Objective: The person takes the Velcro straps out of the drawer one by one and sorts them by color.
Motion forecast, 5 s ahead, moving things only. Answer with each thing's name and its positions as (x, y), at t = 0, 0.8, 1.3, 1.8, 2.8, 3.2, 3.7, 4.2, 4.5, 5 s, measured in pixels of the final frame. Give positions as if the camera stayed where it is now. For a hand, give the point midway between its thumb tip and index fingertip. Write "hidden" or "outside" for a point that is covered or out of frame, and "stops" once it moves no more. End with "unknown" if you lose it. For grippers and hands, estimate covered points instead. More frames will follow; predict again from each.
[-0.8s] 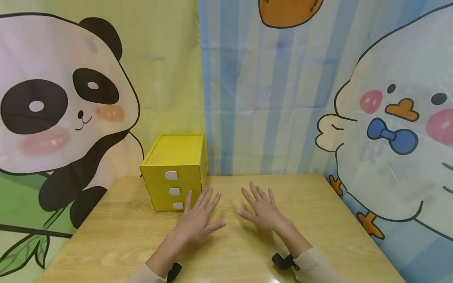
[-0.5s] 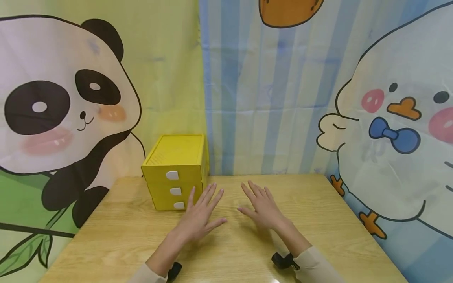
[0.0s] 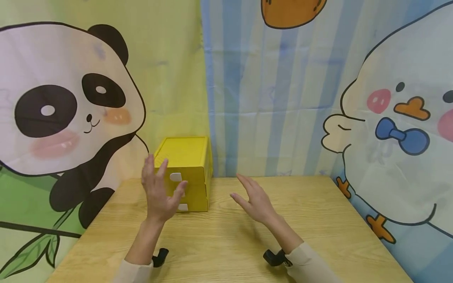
top yellow drawer: (177, 175) (177, 175) (177, 175) (176, 177) (170, 187) (169, 192) (167, 198) (167, 202) stops
left hand: (174, 173) (144, 163) (145, 163) (145, 163) (145, 164) stops
right hand: (231, 185) (197, 183) (179, 178) (174, 180) (171, 190) (169, 197) (165, 209) (163, 221) (161, 220) (165, 187)

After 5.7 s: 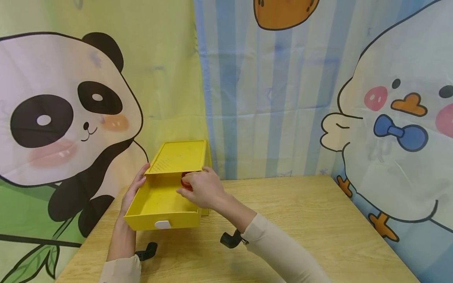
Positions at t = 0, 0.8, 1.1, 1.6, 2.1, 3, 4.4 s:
smaller red Velcro roll: (186, 179) (185, 186) (184, 187) (183, 189) (182, 186) (218, 173) (253, 182)
right hand: (179, 191) (182, 195) (182, 196) (180, 196) (179, 194) (213, 180) (249, 188)

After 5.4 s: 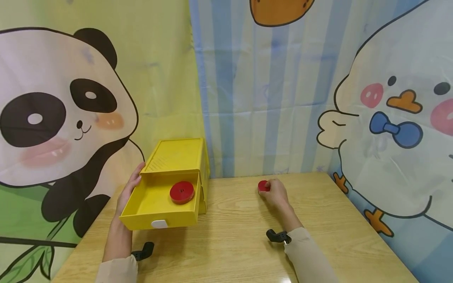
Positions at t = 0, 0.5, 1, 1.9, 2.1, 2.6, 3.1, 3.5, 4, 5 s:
right hand: (262, 191) (263, 193) (263, 192) (221, 166) (215, 164) (194, 171) (181, 182) (176, 194) (177, 203) (176, 200)

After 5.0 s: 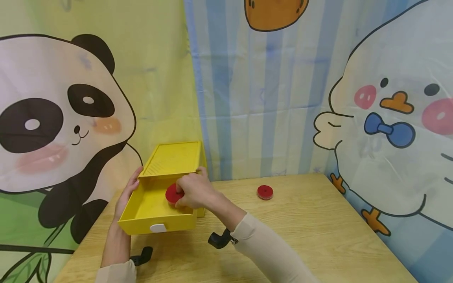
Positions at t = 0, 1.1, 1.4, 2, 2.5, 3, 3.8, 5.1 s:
larger red Velcro roll: (176, 194) (204, 167) (218, 169) (233, 180) (241, 184) (245, 190) (246, 193) hidden
right hand: (175, 203) (200, 174) (214, 176) (229, 186) (238, 189) (242, 194) (243, 197) (218, 179)

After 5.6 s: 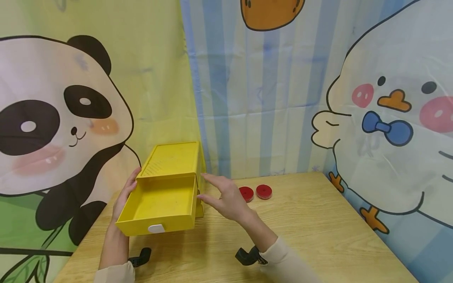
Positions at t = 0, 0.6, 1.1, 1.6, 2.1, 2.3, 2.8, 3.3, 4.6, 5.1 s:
top yellow drawer: (159, 211) (159, 211) (159, 211) (159, 211) (159, 212) (159, 212) (159, 211) (160, 209) (166, 188) (168, 184)
right hand: (197, 187) (171, 214) (172, 216) (162, 232) (155, 231) (155, 231) (156, 229) (155, 224) (164, 188) (167, 184)

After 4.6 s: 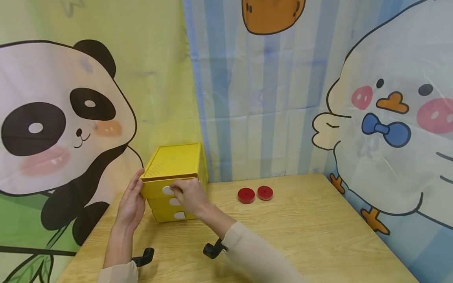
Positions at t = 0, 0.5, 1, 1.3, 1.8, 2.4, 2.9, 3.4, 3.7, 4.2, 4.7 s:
middle yellow drawer: (173, 201) (173, 201) (173, 201) (173, 201) (173, 201) (172, 204) (172, 209) (170, 215) (170, 219) (168, 226) (167, 227)
right hand: (167, 188) (169, 184) (173, 195) (171, 201) (172, 201) (172, 205) (171, 211) (170, 222) (169, 229) (168, 245) (161, 243)

